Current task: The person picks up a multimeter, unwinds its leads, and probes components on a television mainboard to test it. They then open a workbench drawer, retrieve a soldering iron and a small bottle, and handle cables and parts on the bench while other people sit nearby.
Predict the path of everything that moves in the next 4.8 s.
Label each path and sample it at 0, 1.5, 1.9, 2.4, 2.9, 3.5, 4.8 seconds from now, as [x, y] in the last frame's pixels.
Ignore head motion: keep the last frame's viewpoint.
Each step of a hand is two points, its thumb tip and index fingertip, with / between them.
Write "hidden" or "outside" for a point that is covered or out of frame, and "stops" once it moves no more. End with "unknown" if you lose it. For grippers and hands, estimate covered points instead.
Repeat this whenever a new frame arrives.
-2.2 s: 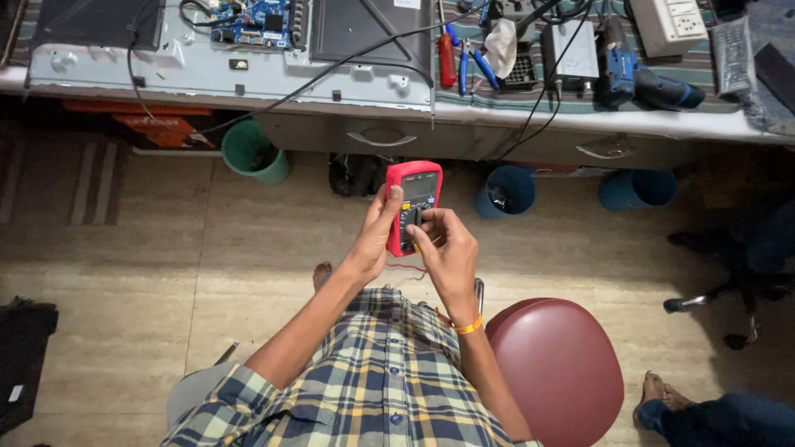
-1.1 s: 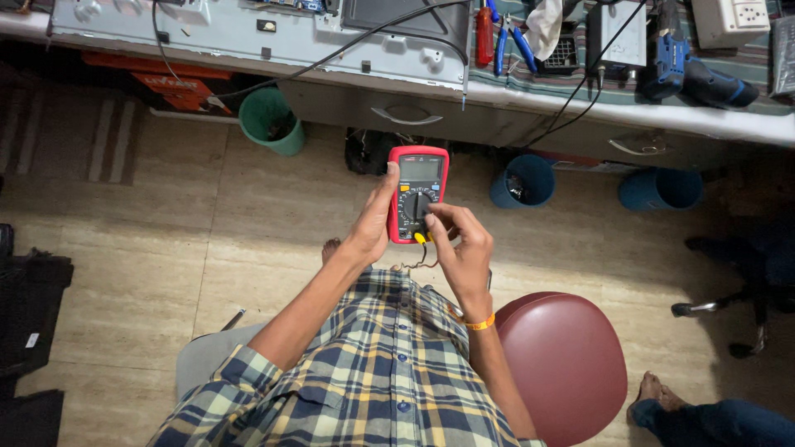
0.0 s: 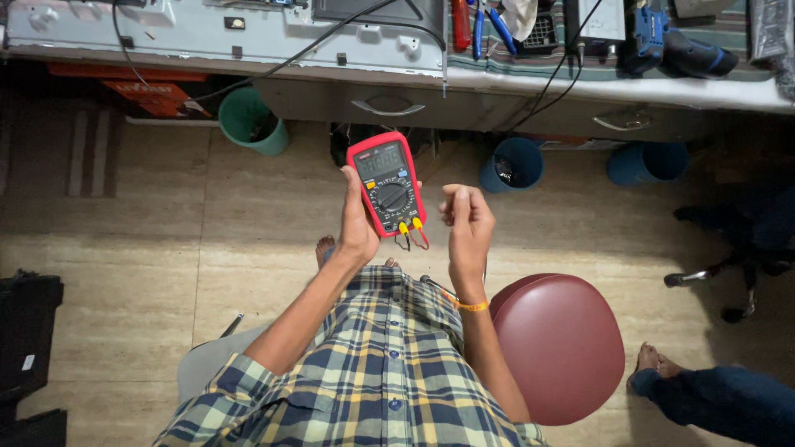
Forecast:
red digital multimeter: [386, 184] outside outside outside outside stops
yellow probe with red lead: hidden hidden hidden hidden [416, 142] [515, 252] [358, 82]
yellow probe with black lead: hidden hidden hidden hidden hidden [534, 260] [404, 45]
left hand: [344, 173]/[393, 165] [391, 38]/[420, 27] [409, 123]/[409, 142] [405, 126]/[405, 152] [397, 22]/[400, 55] [353, 82]/[358, 108] [370, 125]/[389, 115]
right hand: [456, 189]/[442, 189] [431, 21]/outside outside outside [419, 198]/[417, 202] [536, 248]/[537, 249] [371, 58]/[394, 23]

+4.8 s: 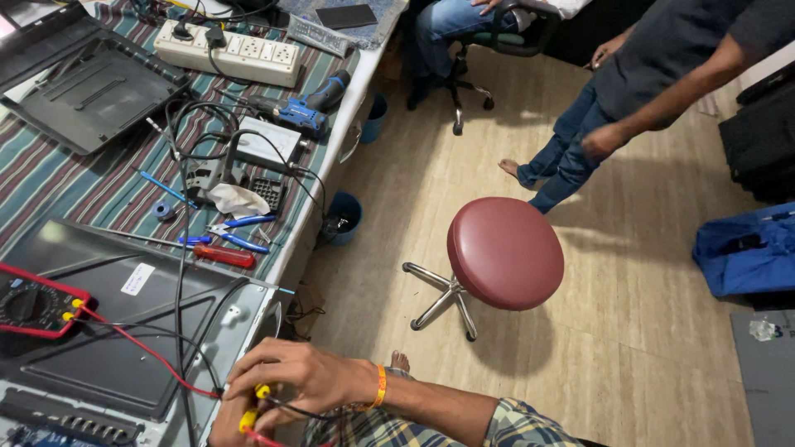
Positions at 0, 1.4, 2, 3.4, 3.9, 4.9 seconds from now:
yellow probe with red lead: [247, 421] outside outside [59, 348] [52, 355] [39, 358]
yellow probe with black lead: [262, 392] [234, 288] [185, 273] outside outside outside
left hand: [275, 400]/[271, 374] outside outside outside outside outside
right hand: [261, 429]/[241, 399] [235, 282]/[223, 284] [179, 284]/[171, 271] [46, 359]/[51, 343] [41, 370]/[47, 353] [22, 374]/[35, 358]

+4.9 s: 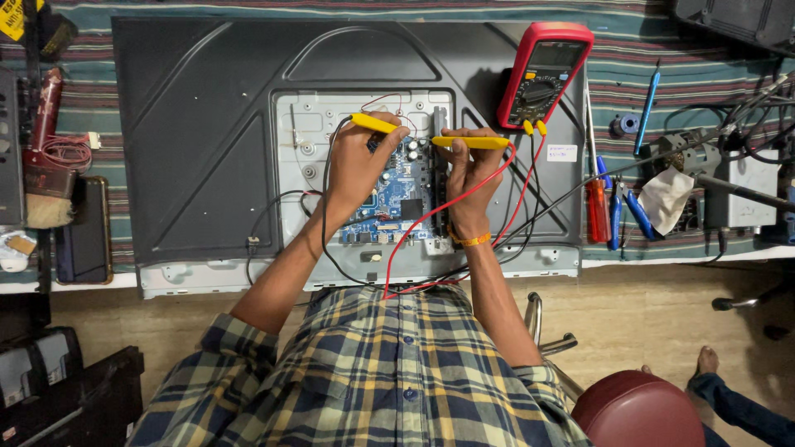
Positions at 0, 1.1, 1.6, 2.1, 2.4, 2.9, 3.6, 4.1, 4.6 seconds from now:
yellow probe with red lead: [471, 142] [424, 115] [393, 104] [396, 106] [395, 109] [377, 109] [408, 102] [408, 92] [350, 110]
yellow probe with black lead: [376, 123] [397, 107] [369, 105] [373, 105] [370, 107] [354, 109] [385, 104] [385, 96] hidden
black power plug with cord: hidden hidden hidden hidden hidden hidden [783, 136] [785, 132] outside
left hand: [404, 131]/[397, 124] [407, 131]/[407, 114] [391, 127]/[388, 113] [393, 125]/[393, 110] [395, 127]/[394, 113] [383, 128]/[386, 114] [409, 128]/[413, 112] [412, 121]/[412, 105] [359, 120]/[356, 118]
right hand: [457, 139]/[467, 135] [419, 141]/[441, 112] [468, 223]/[471, 217] [484, 238]/[487, 231] [483, 233]/[489, 227] outside [781, 133]/outside [785, 121]/[793, 128] outside

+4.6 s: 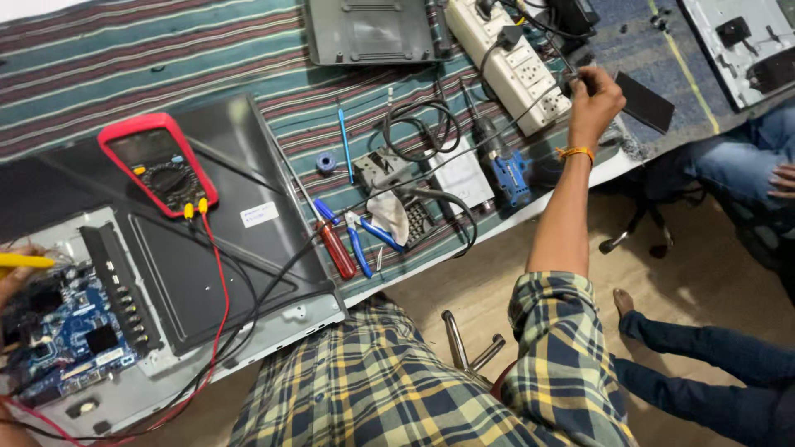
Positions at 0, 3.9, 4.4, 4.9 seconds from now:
yellow probe with red lead: [25, 261] [22, 222] stops
black power plug with cord: [579, 84] hidden hidden [551, 96]
left hand: [40, 267]/[48, 263] [51, 246]/[45, 226] [53, 245]/[49, 223] [53, 247]/[55, 228]

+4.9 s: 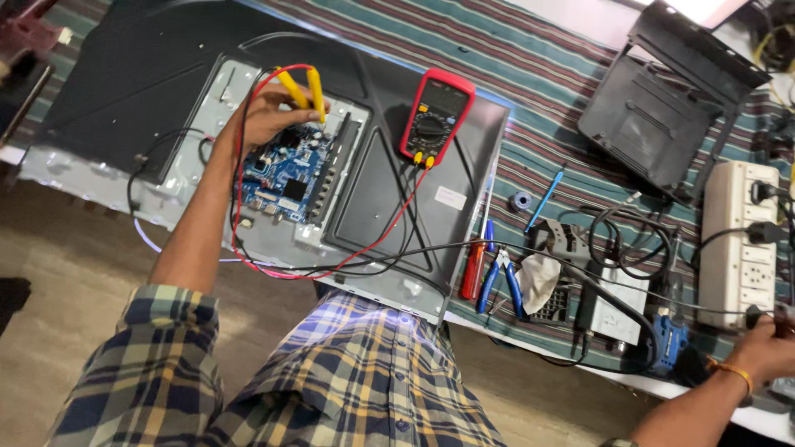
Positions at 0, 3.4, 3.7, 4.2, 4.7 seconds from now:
black power plug with cord: [757, 318] [739, 311] [741, 313] stops
right hand: [772, 316]/[777, 306] [740, 312]/[759, 312] [741, 313]/[760, 311] stops

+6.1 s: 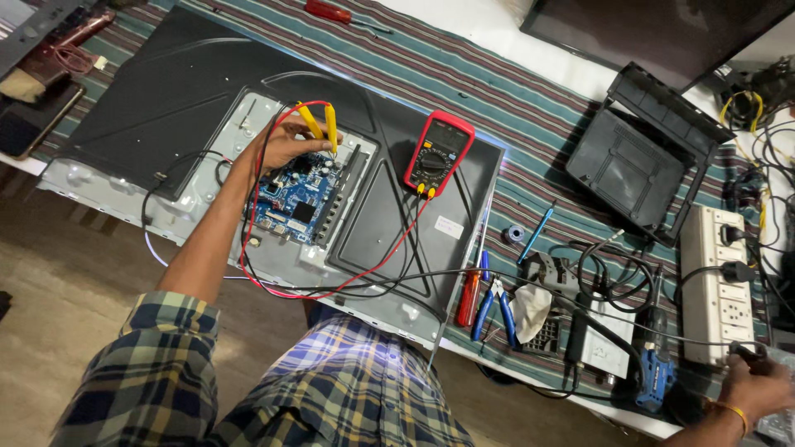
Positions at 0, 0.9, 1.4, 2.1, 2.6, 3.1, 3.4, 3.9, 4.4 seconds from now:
red digital multimeter: [439, 153] [439, 153] [439, 153] [439, 153] [439, 153] [431, 159] [348, 196] [150, 292] [123, 335]
yellow probe with red lead: [330, 127] [331, 129] [307, 136] [408, 355] [340, 379] [212, 362] [200, 354] hidden hidden
yellow probe with black lead: [309, 120] [311, 123] [277, 144] [386, 369] [314, 403] [204, 368] hidden hidden hidden
left hand: [327, 147]/[336, 137] [328, 150]/[336, 140] [316, 160]/[320, 139] [370, 337]/[386, 326] [307, 386]/[321, 363] [194, 369]/[199, 351] [191, 356]/[190, 337] [66, 374]/[148, 287] [118, 328]/[151, 304]
right hand: [735, 356]/[752, 353] [745, 339]/[771, 343] unknown

